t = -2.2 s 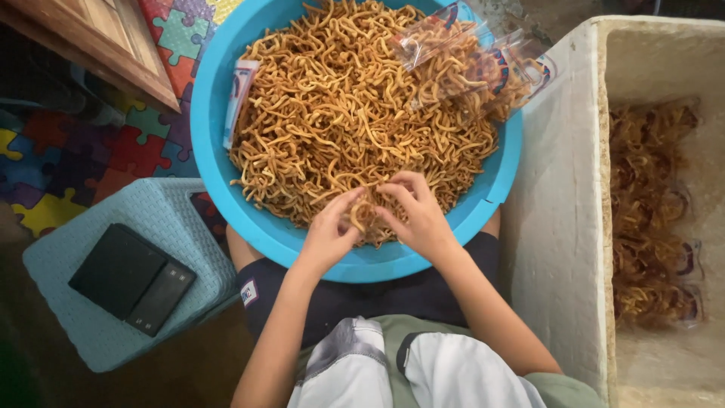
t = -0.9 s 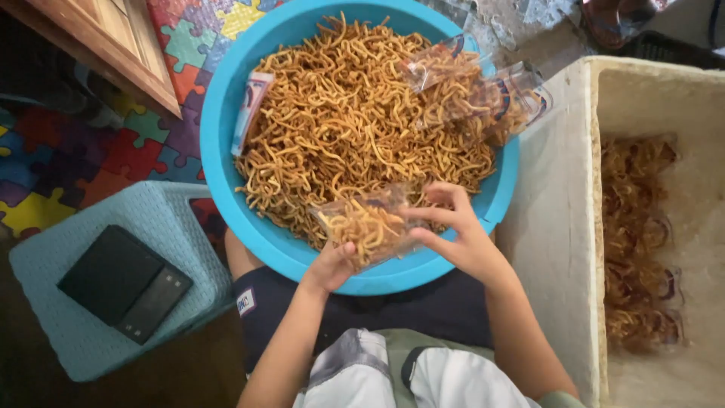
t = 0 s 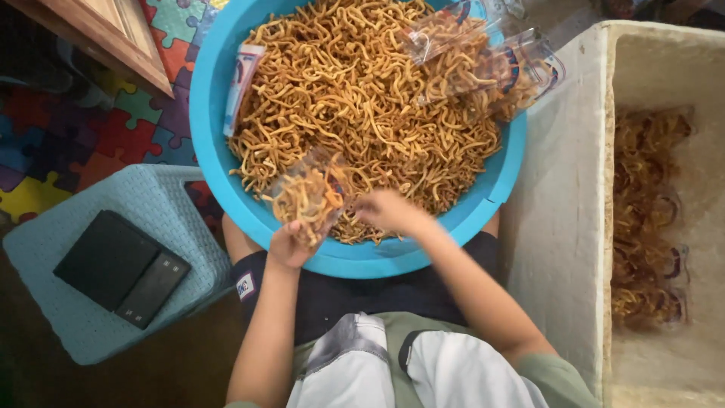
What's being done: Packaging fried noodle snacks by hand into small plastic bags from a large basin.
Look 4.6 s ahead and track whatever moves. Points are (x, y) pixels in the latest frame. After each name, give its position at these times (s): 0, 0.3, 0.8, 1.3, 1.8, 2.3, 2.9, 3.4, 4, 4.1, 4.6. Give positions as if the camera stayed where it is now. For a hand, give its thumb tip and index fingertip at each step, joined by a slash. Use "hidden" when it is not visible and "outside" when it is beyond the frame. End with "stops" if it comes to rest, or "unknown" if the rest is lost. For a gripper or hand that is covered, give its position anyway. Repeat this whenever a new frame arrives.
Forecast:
clear printed plastic snack bag: (310, 197) (332, 203) (335, 208) (353, 216) (363, 230) (357, 208) (417, 51) (420, 11) (428, 6) stops
clear printed plastic snack bag: hidden hidden hidden hidden hidden hidden hidden hidden (228, 75) (225, 71) (322, 135)
clear printed plastic snack bag: hidden hidden hidden hidden hidden hidden hidden hidden (232, 70) (227, 64) (291, 138)
left hand: (301, 215)/(315, 198) (321, 227)/(326, 198) (325, 229)/(330, 201) (347, 238)/(352, 205) (349, 233)/(368, 212) (338, 219)/(362, 195) (286, 183)/(291, 168) (222, 125)/(215, 111) (233, 116)/(219, 122) (237, 115)/(217, 119) (379, 171)/(360, 180)
right hand: (355, 215)/(356, 204) (347, 240)/(350, 230) (415, 209)/(408, 198) (406, 216)/(400, 202) (392, 223)/(368, 203) (405, 242)/(402, 226) (444, 42)/(443, 62) (434, 3)/(438, 24) (465, 185)/(454, 180) (460, 198)/(449, 194) (407, 171)/(386, 164)

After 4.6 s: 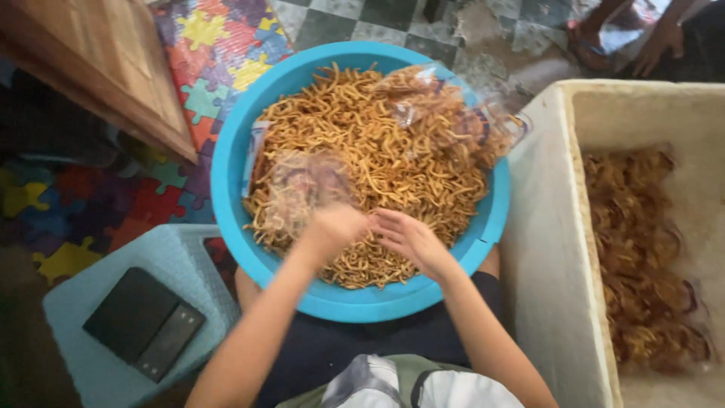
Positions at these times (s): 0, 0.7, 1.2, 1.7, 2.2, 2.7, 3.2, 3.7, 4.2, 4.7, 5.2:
clear printed plastic snack bag: (321, 189) (379, 251) (374, 264) (386, 269) (359, 281) (328, 297) (328, 280) (294, 275) (291, 273) (295, 276) (287, 272)
clear printed plastic snack bag: (297, 193) (308, 207) (308, 207) (308, 207) (308, 207) (296, 203) (332, 106) (332, 121) stops
left hand: (372, 216)/(356, 225) (375, 252)/(371, 254) (367, 260)/(361, 278) (376, 291)/(387, 258) (339, 310)/(352, 257) (301, 318)/(310, 282) (308, 299)/(316, 263) (271, 291)/(284, 271) (271, 287)/(280, 263) (269, 286)/(277, 263) (263, 286)/(269, 257)
right hand: (397, 215)/(380, 210) (405, 220)/(402, 211) (391, 275)/(403, 287) (391, 288)/(384, 284) (349, 328)/(336, 316) (316, 227)/(293, 206) (346, 142)/(318, 124) (327, 236)/(319, 211) (338, 277)/(334, 236) (349, 284)/(343, 250) (353, 279)/(347, 257)

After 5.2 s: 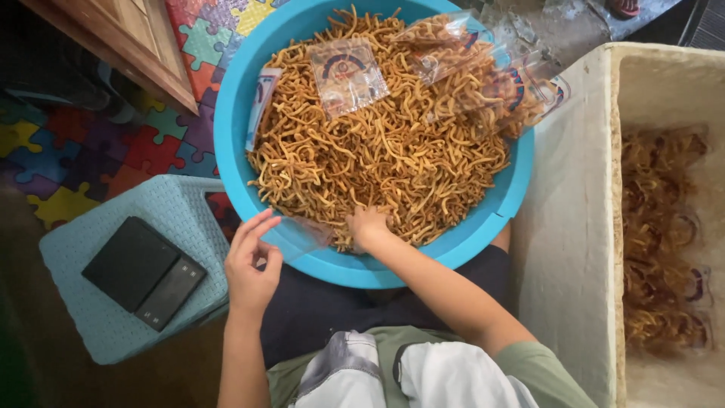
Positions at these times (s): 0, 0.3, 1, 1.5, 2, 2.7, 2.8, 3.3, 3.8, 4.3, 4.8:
clear printed plastic snack bag: (297, 236) (306, 235) (372, 200) (376, 209) (381, 209) (383, 219) (384, 221) (392, 219) (386, 226) (330, 213) (320, 215)
handful of fried noodles: (366, 219) (367, 220) (433, 169) (402, 187) (388, 207) (386, 225) (387, 227) (399, 210) hidden hidden hidden
left hand: (271, 248)/(279, 219) (273, 248)/(278, 219) (361, 218)/(371, 185) (387, 221)/(387, 191) (385, 224)/(386, 189) (374, 219)/(379, 188) (374, 226)/(381, 191) (377, 233)/(387, 198) (384, 238)/(396, 199) (320, 229)/(323, 192) (304, 237)/(306, 199)
right hand: (359, 246)/(354, 224) (368, 232)/(360, 223) (415, 181)/(417, 156) (393, 187)/(395, 166) (391, 215)/(381, 190) (395, 240)/(394, 213) (404, 227)/(396, 219) (416, 211)/(413, 200) (391, 228)/(392, 225) (377, 233)/(367, 222) (370, 243)/(353, 234)

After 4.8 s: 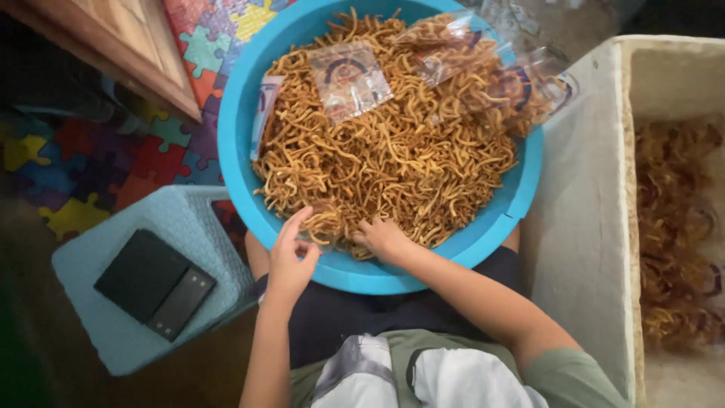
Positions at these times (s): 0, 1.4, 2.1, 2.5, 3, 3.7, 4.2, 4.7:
clear printed plastic snack bag: (324, 224) (366, 227) (376, 227) (376, 236) (375, 231) (381, 237) (379, 245) (384, 240)
left hand: (310, 247)/(310, 209) (365, 237)/(362, 195) (365, 243)/(369, 205) (377, 248)/(381, 210) (357, 226)/(374, 203) (369, 256)/(374, 223) (379, 267)/(381, 236) (358, 239)/(389, 229)
right hand: (376, 247)/(359, 239) (387, 233)/(362, 210) (385, 228)/(397, 229) (377, 234)/(389, 236) (384, 239)/(392, 234) (424, 232)/(419, 234) (409, 262)/(398, 235) (405, 253)/(400, 229)

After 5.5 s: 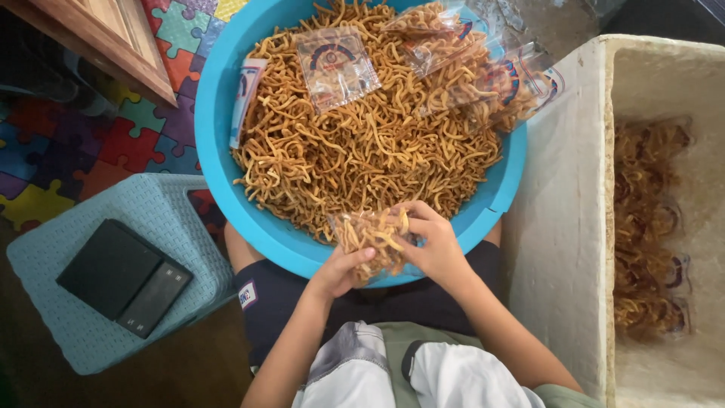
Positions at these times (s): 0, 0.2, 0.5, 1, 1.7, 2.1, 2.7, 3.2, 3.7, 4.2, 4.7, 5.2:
clear printed plastic snack bag: (372, 241) (378, 247) (376, 247) (374, 254) (379, 257) (377, 254) (422, 172) (429, 32) (432, 39) stops
clear printed plastic snack bag: (336, 66) (336, 66) (336, 66) (336, 66) (336, 66) (336, 66) (336, 66) (339, 50) (382, 81) (401, 218) (383, 234) (394, 227)
left hand: (372, 252)/(375, 223) (369, 260)/(378, 231) (356, 261)/(372, 229) (358, 268)/(375, 231) (361, 270)/(381, 235) (371, 272)/(384, 236) (343, 203)/(346, 185) (342, 101)/(341, 85) (374, 146)/(377, 133) (371, 220)/(369, 219) (378, 218)/(378, 240) (379, 227)/(397, 213)
right hand: (386, 235)/(388, 231) (392, 245)/(399, 230) (410, 232)/(411, 225) (407, 247)/(400, 236) (412, 255)/(407, 244) (424, 250)/(412, 232) (454, 169)/(448, 172) (447, 24)/(457, 50) (424, 105)/(420, 95) (429, 199)/(417, 188) (383, 233)/(393, 241) (404, 220)/(407, 217)

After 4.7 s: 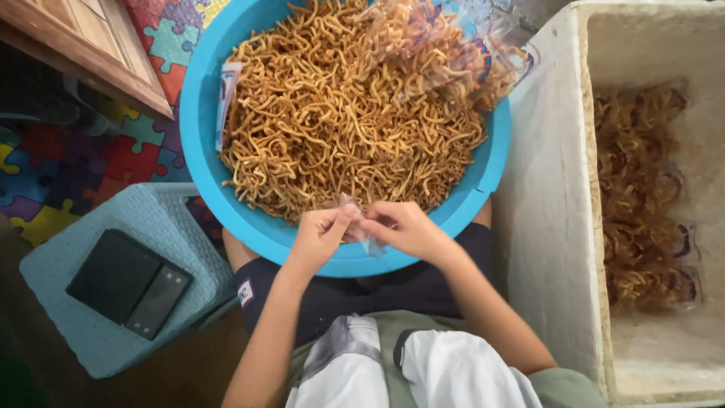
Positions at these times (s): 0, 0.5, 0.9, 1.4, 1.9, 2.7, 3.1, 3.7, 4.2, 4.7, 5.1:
clear printed plastic snack bag: (360, 224) (375, 216) (368, 197) (321, 197) (293, 178) (299, 193) (302, 204) (299, 210) (323, 197) (349, 200) (351, 204)
handful of fried noodles: hidden hidden hidden hidden hidden hidden (367, 216) (366, 219) (400, 172) (374, 179) (359, 191)
left hand: (356, 209)/(358, 232) (360, 219)/(377, 204) (363, 230)/(390, 198) (298, 219)/(307, 180) (271, 214)/(265, 167) (273, 224)/(274, 184) (277, 234)/(279, 194) (283, 233)/(286, 198) (320, 220)/(323, 179) (359, 218)/(357, 176) (369, 220)/(362, 178)
right hand: (363, 224)/(374, 231) (386, 211)/(389, 208) (355, 214)/(343, 211) (370, 164)/(374, 130) (383, 188)/(393, 159) (353, 237)/(365, 199) (354, 243)/(361, 211) (369, 241)/(362, 219) (393, 202)/(396, 167) (367, 207)/(369, 172) (363, 218)/(355, 175)

